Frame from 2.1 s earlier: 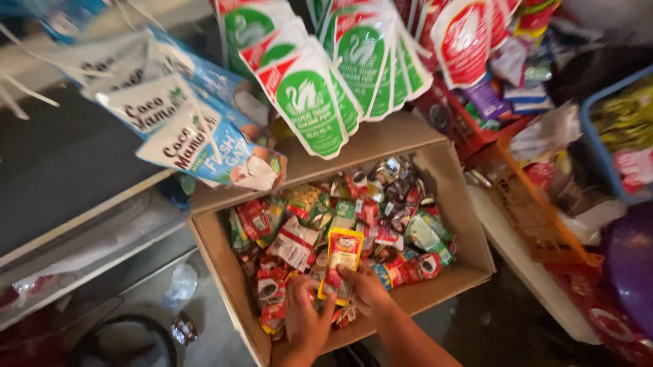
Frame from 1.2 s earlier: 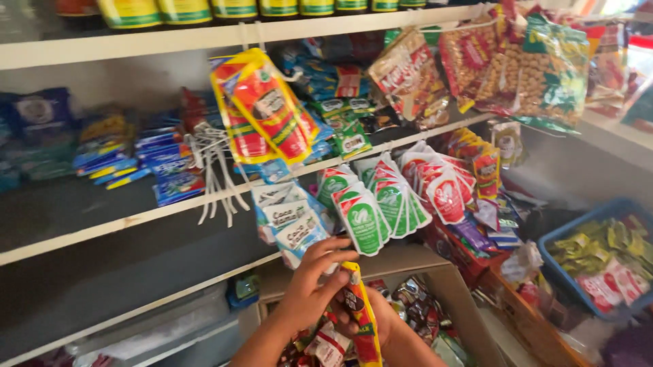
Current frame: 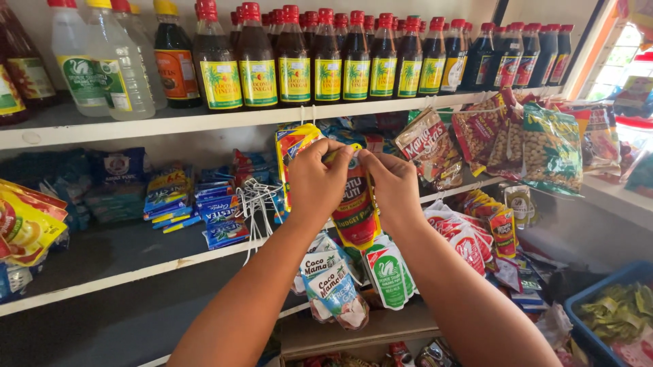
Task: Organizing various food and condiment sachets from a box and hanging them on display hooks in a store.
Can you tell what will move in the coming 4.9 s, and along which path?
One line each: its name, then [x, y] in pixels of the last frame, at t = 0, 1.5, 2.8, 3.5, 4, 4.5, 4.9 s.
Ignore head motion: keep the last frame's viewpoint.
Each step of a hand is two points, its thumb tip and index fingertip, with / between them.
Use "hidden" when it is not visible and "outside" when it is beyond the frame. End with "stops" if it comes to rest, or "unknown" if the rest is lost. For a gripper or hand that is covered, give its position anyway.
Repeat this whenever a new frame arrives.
red and yellow Datu Puti pouch: [354, 202] [306, 176] hidden hidden [319, 183] stops
red and yellow Datu Puti pouch: hidden hidden hidden outside outside [371, 346] [354, 283]
left hand: [349, 148]/[346, 151] [313, 186]/[296, 163] outside outside outside [363, 319]/[353, 321] [347, 250]/[340, 241]
right hand: [363, 152]/[353, 157] [328, 198]/[333, 207] outside outside outside [373, 332]/[364, 331] [372, 249]/[367, 248]

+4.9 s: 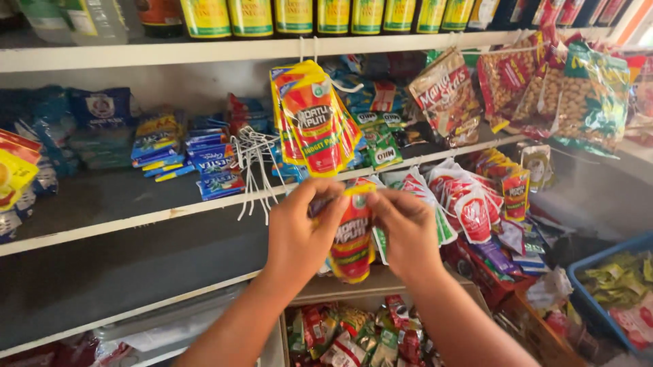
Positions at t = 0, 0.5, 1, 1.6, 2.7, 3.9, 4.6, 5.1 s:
red and yellow Datu Puti pouch: [351, 234] [352, 149] [340, 149] [326, 139] hidden hidden hidden [338, 154]
red and yellow Datu Puti pouch: hidden hidden hidden hidden hidden hidden outside [363, 356]
left hand: [344, 199]/[337, 188] [357, 81]/[351, 84] [338, 85]/[333, 86] [322, 86]/[308, 84] outside/[316, 349] [345, 317]/[351, 323] outside [354, 365]/[356, 354]
right hand: [374, 199]/[368, 198] [371, 92]/[364, 92] [351, 91]/[346, 98] [338, 122]/[341, 136] outside [402, 342]/[401, 336] outside/[356, 358] [380, 333]/[353, 336]

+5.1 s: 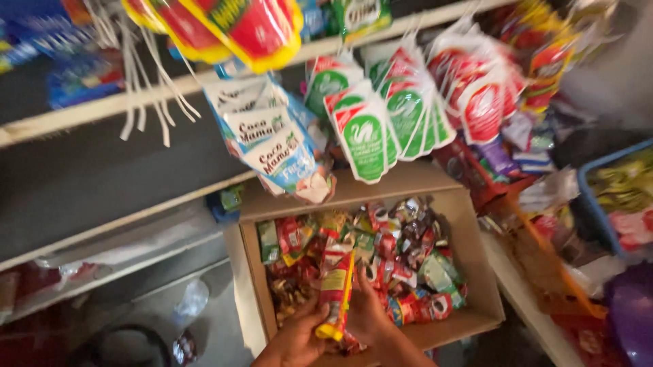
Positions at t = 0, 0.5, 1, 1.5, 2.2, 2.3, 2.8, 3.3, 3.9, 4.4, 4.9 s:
red and yellow Datu Puti pouch: [336, 294] [328, 277] [281, 208] [269, 45] [272, 16] [269, 13] [262, 22] outside outside [242, 36] [242, 36]
left hand: [324, 306]/[329, 288] [287, 276]/[317, 264] [202, 185]/[199, 176] unknown
right hand: [357, 270]/[325, 272] [336, 265]/[326, 264] [301, 162]/[294, 160] outside outside outside outside outside outside [347, 194]/[345, 192] [358, 296]/[355, 293]

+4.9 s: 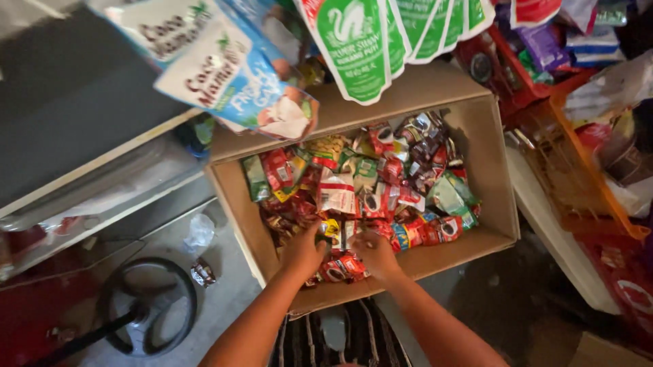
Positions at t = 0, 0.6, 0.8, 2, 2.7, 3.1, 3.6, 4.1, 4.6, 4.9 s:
red and yellow Datu Puti pouch: hidden [322, 252] [320, 265] outside hidden hidden hidden hidden hidden hidden
left hand: [324, 241]/[321, 221] [322, 243]/[314, 243] [318, 260]/[312, 253] [240, 337]/[159, 281] unknown
right hand: [353, 244]/[351, 241] [342, 256]/[340, 260] [336, 256]/[331, 266] [323, 232]/[299, 242] unknown

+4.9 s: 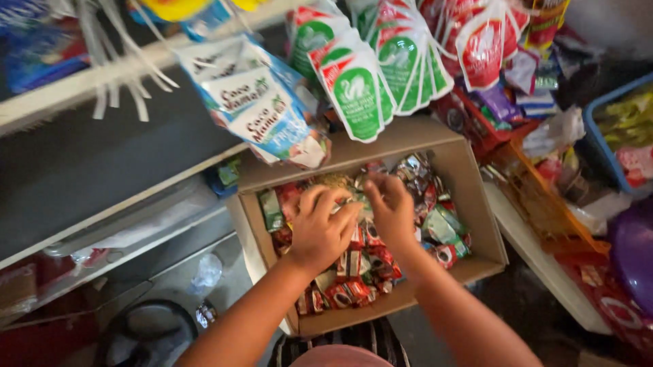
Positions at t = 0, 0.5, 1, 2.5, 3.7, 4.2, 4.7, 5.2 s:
red and yellow Datu Puti pouch: hidden hidden hidden [245, 203] outside outside outside hidden
left hand: [356, 214]/[358, 206] [338, 259]/[336, 244] [339, 254]/[334, 244] [110, 106]/[104, 87] unknown
right hand: [367, 186]/[368, 185] [345, 274]/[343, 263] [341, 270]/[343, 251] [248, 71]/[244, 68] outside outside outside [383, 198]/[382, 187]

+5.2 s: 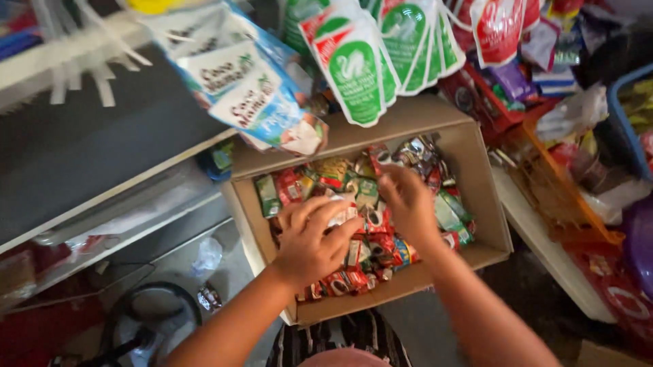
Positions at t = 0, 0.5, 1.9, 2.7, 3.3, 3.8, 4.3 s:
white packet with red stripe: [342, 211] [342, 211] [344, 212] [351, 206] [350, 211] [334, 241] [319, 268]
green seasoning sachet: hidden hidden [349, 253] [330, 245] [347, 246] hidden hidden
left hand: [350, 234]/[361, 222] [303, 268]/[300, 264] [341, 272]/[341, 235] [308, 249]/[320, 232] [331, 238]/[338, 230] [366, 199]/[371, 171] [321, 223]/[326, 213]
right hand: [383, 181]/[382, 169] [322, 291]/[320, 282] [365, 235]/[375, 215] [377, 238]/[388, 216] [368, 215]/[387, 196] [333, 264]/[336, 252] [347, 283]/[341, 269]

